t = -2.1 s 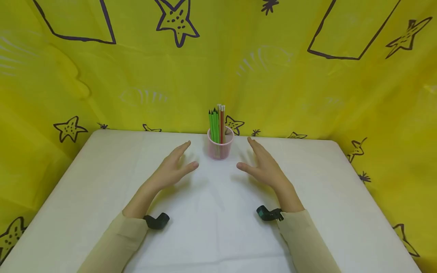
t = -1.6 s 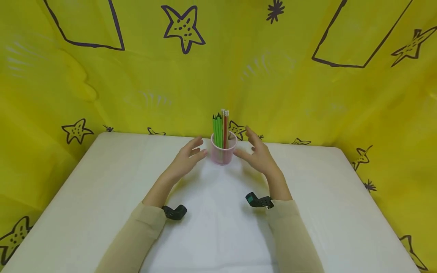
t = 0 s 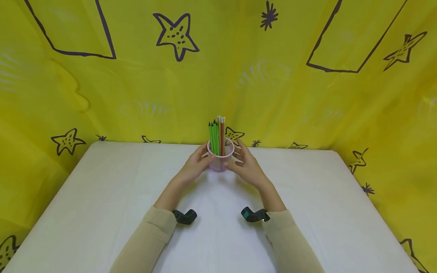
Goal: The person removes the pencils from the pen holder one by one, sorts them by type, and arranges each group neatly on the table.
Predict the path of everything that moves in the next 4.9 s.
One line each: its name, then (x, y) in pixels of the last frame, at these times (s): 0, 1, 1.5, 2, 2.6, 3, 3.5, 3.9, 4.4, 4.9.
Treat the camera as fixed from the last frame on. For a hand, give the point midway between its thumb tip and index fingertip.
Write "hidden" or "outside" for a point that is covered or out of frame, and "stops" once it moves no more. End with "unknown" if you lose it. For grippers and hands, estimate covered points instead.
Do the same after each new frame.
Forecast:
pink pen holder: (220, 156) (218, 162) (217, 165) (215, 168) (214, 171) (213, 177) (214, 182) stops
left hand: (217, 148) (215, 155) (213, 157) (210, 160) (210, 162) (208, 168) (210, 173) stops
right hand: (234, 151) (228, 155) (229, 158) (226, 160) (225, 163) (225, 170) (227, 175) (228, 177) (228, 167) (227, 167)

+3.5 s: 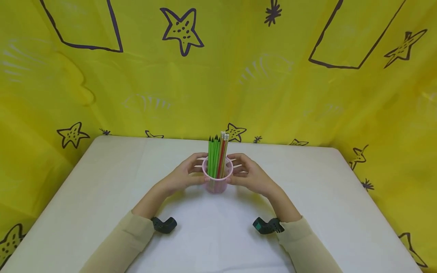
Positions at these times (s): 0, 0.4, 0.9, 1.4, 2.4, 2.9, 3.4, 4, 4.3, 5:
yellow pencil with eraser: hidden hidden hidden hidden (226, 159) (232, 160) (237, 160) (250, 152) (255, 150) (257, 154)
right hand: (230, 169) (231, 171) (230, 162) (230, 162) (234, 164) (232, 163) (240, 159) (254, 148) (259, 146) (261, 146)

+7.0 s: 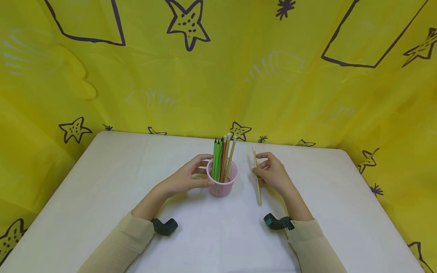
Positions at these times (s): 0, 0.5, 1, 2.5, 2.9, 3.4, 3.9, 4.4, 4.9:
yellow pencil with eraser: (257, 176) (256, 179) (256, 181) (253, 184) stops
right hand: (258, 164) (257, 167) (256, 170) (253, 158) (249, 153) (241, 154) (237, 157) (237, 161) (239, 164)

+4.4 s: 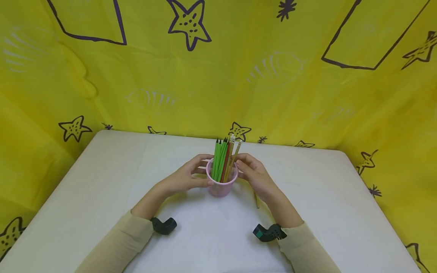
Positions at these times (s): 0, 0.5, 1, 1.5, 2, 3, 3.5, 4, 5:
yellow pencil with eraser: (234, 159) (237, 163) (241, 160) (247, 158) (255, 154) (266, 152) (266, 154) (266, 155) (260, 166)
right hand: (237, 161) (239, 164) (244, 159) (251, 155) (261, 150) (271, 149) (270, 149) (270, 149) (262, 155)

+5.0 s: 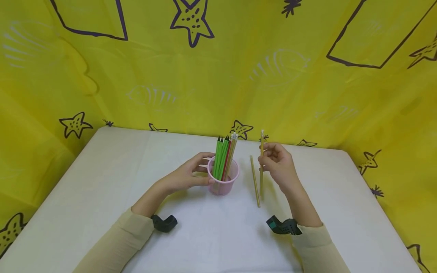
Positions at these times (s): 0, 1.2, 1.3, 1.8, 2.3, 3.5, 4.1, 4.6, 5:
yellow pencil with eraser: (255, 181) (255, 181) (255, 181) (255, 181) (255, 181) (255, 181) (255, 181) (259, 180) (268, 189)
yellow pencil with eraser: (262, 165) (261, 172) (262, 174) (266, 175) (269, 178) (267, 181) (270, 180) (267, 179) (273, 191)
right hand: (264, 154) (262, 159) (262, 159) (264, 161) (264, 162) (262, 167) (261, 169) (261, 168) (258, 160)

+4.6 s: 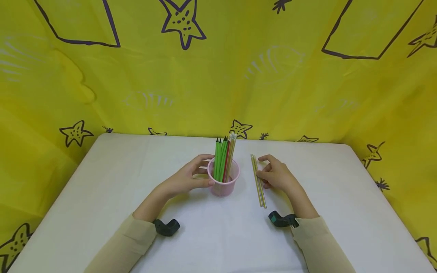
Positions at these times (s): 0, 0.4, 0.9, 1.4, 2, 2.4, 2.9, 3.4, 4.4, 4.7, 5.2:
yellow pencil with eraser: (257, 180) (259, 191) stops
yellow pencil with eraser: (259, 181) (262, 194) stops
yellow pencil with eraser: (231, 158) (231, 158) (231, 158) (231, 158) (232, 157) (236, 160) (244, 154) (251, 149) (276, 142) (278, 143) (278, 146)
right hand: (261, 167) (258, 159) (242, 152) (234, 161) (235, 159) (238, 159) (249, 151) (257, 145) (282, 138) (285, 136) (283, 140)

